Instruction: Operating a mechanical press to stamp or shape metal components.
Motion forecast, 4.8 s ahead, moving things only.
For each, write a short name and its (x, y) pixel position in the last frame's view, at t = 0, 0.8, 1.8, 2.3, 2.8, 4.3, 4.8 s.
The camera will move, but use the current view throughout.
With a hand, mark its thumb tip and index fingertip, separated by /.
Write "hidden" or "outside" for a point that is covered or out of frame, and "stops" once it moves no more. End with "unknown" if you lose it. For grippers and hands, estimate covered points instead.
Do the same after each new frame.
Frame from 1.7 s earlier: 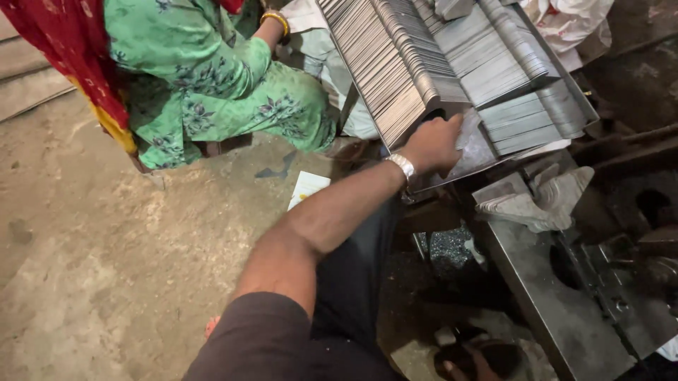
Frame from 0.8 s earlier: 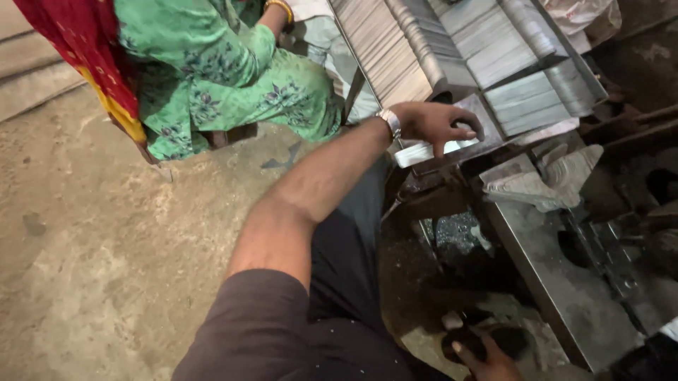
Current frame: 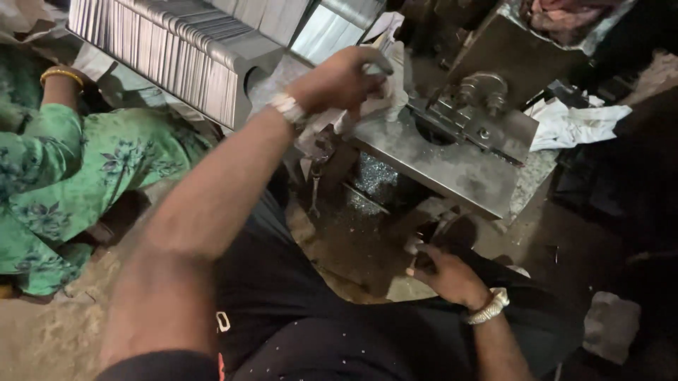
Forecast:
stack of notched metal blanks: (357, 93) (382, 85) (386, 80) stops
flat notched metal plate: hidden hidden (443, 138) (453, 129) (450, 115) (439, 145) (514, 147)
left hand: (381, 93)/(388, 70) (380, 95)/(372, 93) (411, 183)/(434, 168) (423, 172)/(436, 157) (424, 169)/(434, 154) (414, 160)/(430, 141) (413, 174)/(434, 155)
right hand: (409, 273)/(416, 246) (421, 278)/(428, 252) (421, 284)/(432, 265) (427, 223)/(436, 201) (443, 164)/(441, 137) (455, 149)/(449, 156) (522, 146)/(529, 148)

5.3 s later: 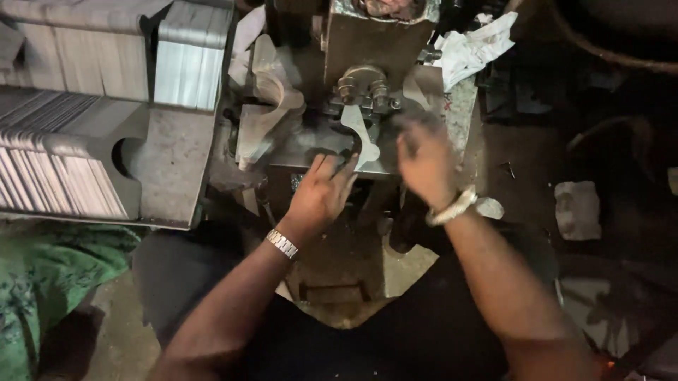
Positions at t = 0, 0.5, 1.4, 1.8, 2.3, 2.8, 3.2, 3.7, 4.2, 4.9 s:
flat notched metal plate: (363, 140) (341, 177) (359, 151) (361, 155) (425, 165) (428, 114) stops
flat notched metal plate: hidden hidden hidden (335, 133) (361, 134) (365, 132) (364, 137) (368, 166) (363, 155) (414, 168)
left hand: (354, 182)/(356, 157) (317, 167)/(314, 131) (280, 131)/(281, 105) (322, 188)/(329, 167) (353, 186)/(357, 160) (356, 186)/(360, 158) (358, 186)/(362, 161) (285, 141)/(276, 109) (279, 123)/(278, 103) (355, 186)/(362, 161)
right hand: (402, 140)/(399, 120) (372, 176)/(366, 169) (368, 132)/(365, 146) (368, 133)/(363, 143) (432, 148)/(429, 147) (434, 111)/(446, 100) (372, 174)/(360, 145) (375, 154)/(373, 160) (371, 128)/(364, 140) (426, 156)/(425, 153)

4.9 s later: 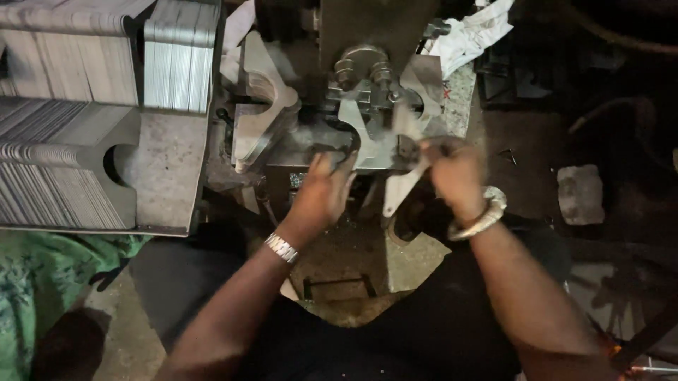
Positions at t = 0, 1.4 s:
flat notched metal plate: (411, 159) (426, 102)
flat notched metal plate: (361, 135) (366, 162)
left hand: (351, 180)/(356, 153) (279, 134)/(270, 106)
right hand: (422, 145)/(422, 143) (366, 146)/(364, 154)

